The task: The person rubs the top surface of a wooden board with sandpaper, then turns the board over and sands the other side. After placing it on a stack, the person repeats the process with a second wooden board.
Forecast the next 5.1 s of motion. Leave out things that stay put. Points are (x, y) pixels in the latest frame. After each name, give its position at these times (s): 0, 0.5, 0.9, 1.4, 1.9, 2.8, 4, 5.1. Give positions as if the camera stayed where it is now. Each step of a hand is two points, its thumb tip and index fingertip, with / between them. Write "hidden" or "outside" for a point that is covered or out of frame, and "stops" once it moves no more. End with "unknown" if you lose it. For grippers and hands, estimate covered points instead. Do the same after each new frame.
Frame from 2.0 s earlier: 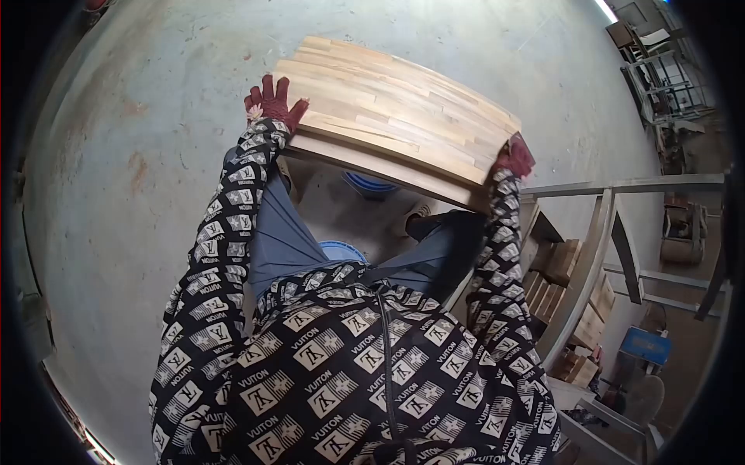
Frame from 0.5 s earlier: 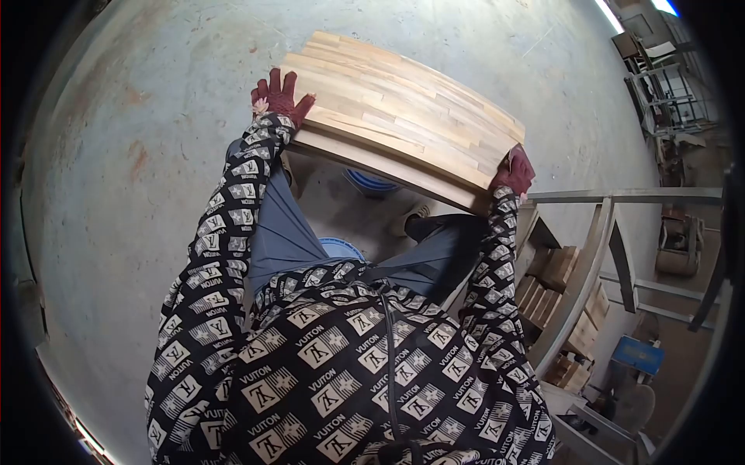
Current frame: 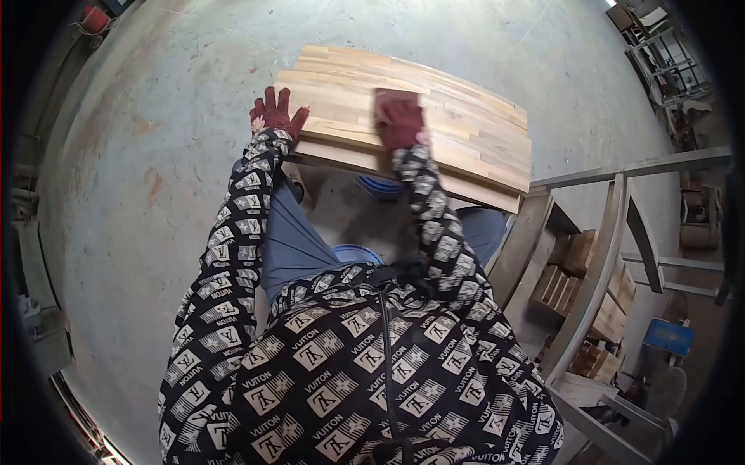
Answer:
reddish-brown sandpaper: (397, 108) (433, 115) (501, 133) (349, 120) (506, 159) (445, 123) (457, 130) (513, 155)
right hand: (384, 124)/(389, 105) (407, 128)/(422, 110) (482, 137)/(485, 123) (345, 142)/(345, 116) (481, 156)/(495, 145) (418, 138)/(433, 120) (442, 149)/(446, 127) (485, 155)/(498, 142)

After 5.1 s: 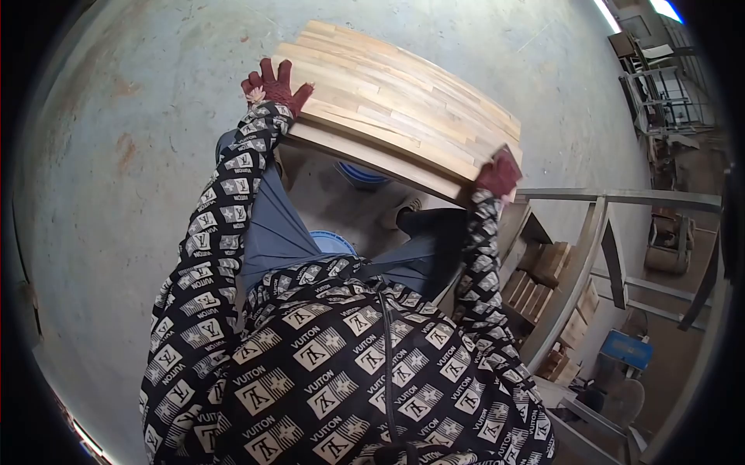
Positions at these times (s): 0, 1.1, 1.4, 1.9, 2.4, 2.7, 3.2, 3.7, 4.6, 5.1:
reddish-brown sandpaper: (504, 164) (350, 104) (446, 132) (359, 104) (505, 165) (385, 106) (498, 164) (339, 103) (364, 108) (471, 121)
right hand: (477, 160)/(492, 149) (341, 117)/(353, 97) (424, 144)/(433, 128) (345, 127)/(356, 101) (485, 163)/(495, 153) (362, 127)/(370, 105) (480, 165)/(488, 153) (331, 129)/(332, 97) (357, 132)/(357, 103) (448, 125)/(459, 112)

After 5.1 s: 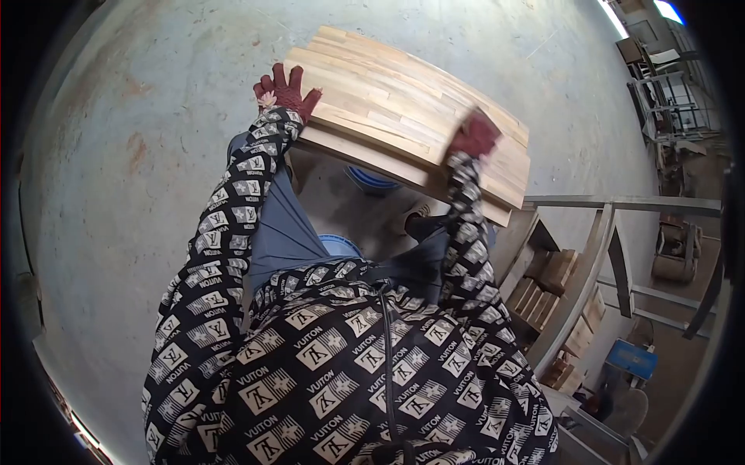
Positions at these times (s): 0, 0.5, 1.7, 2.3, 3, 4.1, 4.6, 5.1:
reddish-brown sandpaper: (478, 128) (494, 127) (397, 119) (513, 176) (444, 133) (270, 81) (406, 98) (410, 91)
left hand: (317, 95)/(296, 69) (316, 96)/(297, 69) (315, 95)/(296, 69) (316, 96)/(298, 70) (393, 163)/(415, 117) (292, 99)/(295, 78) (408, 127)/(420, 106) (395, 105)/(405, 88)
right hand: (455, 132)/(467, 118) (471, 129)/(481, 114) (372, 136)/(386, 115) (485, 165)/(499, 153) (426, 141)/(433, 125) (467, 137)/(475, 133) stops

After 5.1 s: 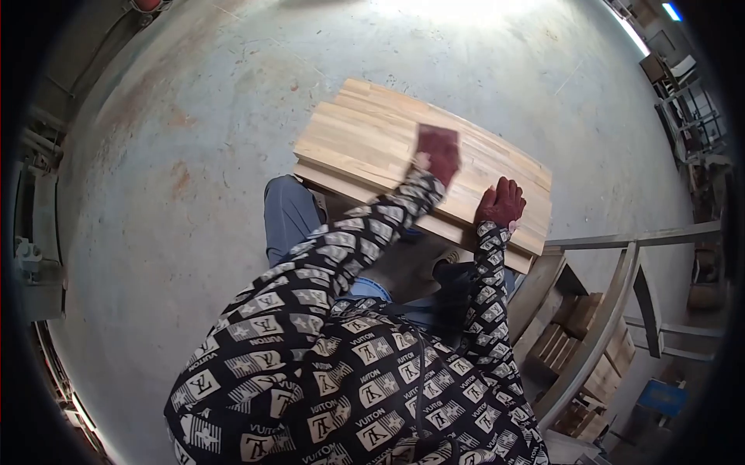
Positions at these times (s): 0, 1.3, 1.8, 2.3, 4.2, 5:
reddish-brown sandpaper: (438, 143) (324, 113) (410, 135) (459, 172) (360, 137) (317, 109)
left hand: (425, 156)/(433, 140) (354, 123)/(353, 111) (420, 157)/(425, 140) (463, 185)/(466, 167) (373, 156)/(377, 133) (350, 118)/(346, 103)

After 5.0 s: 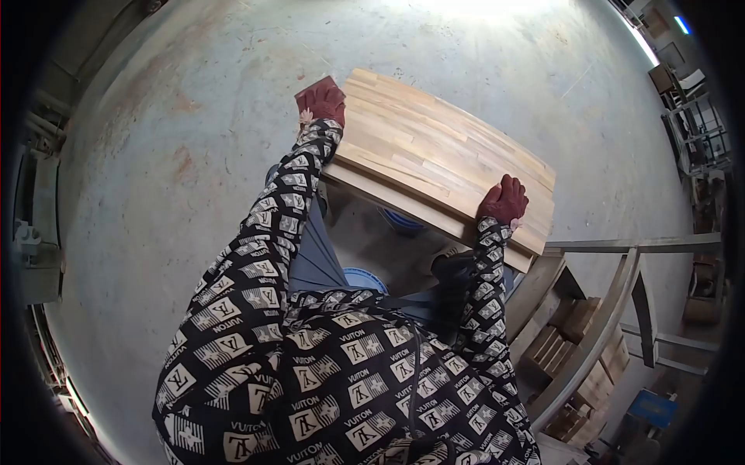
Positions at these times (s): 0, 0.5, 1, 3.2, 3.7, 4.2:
reddish-brown sandpaper: (319, 96) (457, 152) (403, 122) (363, 137) (339, 133) (459, 196)
left hand: (352, 107)/(348, 91) (462, 175)/(468, 155) (411, 137)/(409, 120) (390, 156)/(382, 132) (359, 156)/(360, 131) (459, 220)/(472, 198)

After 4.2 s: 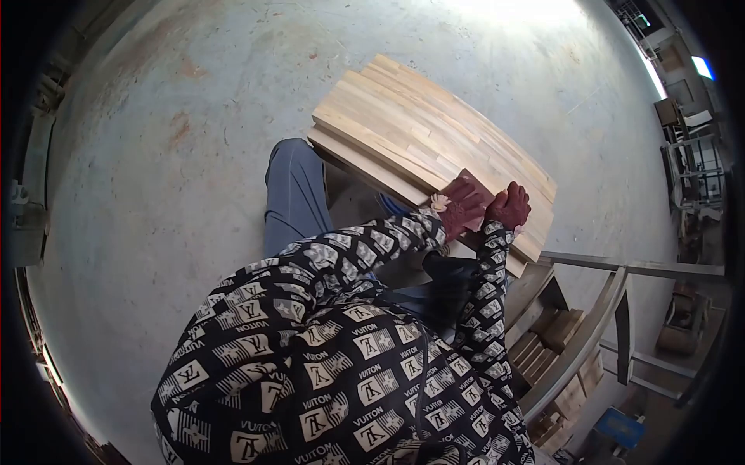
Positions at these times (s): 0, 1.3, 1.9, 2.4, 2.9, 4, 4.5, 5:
reddish-brown sandpaper: (468, 195) (439, 127) (345, 85) (416, 129) (460, 191) (360, 116) (470, 194) (347, 99)
left hand: (465, 219)/(480, 200) (447, 145)/(448, 129) (371, 91)/(367, 82) (429, 151)/(434, 131) (462, 215)/(470, 201) (374, 137)/(380, 113) (467, 218)/(476, 201) (376, 107)/(372, 98)

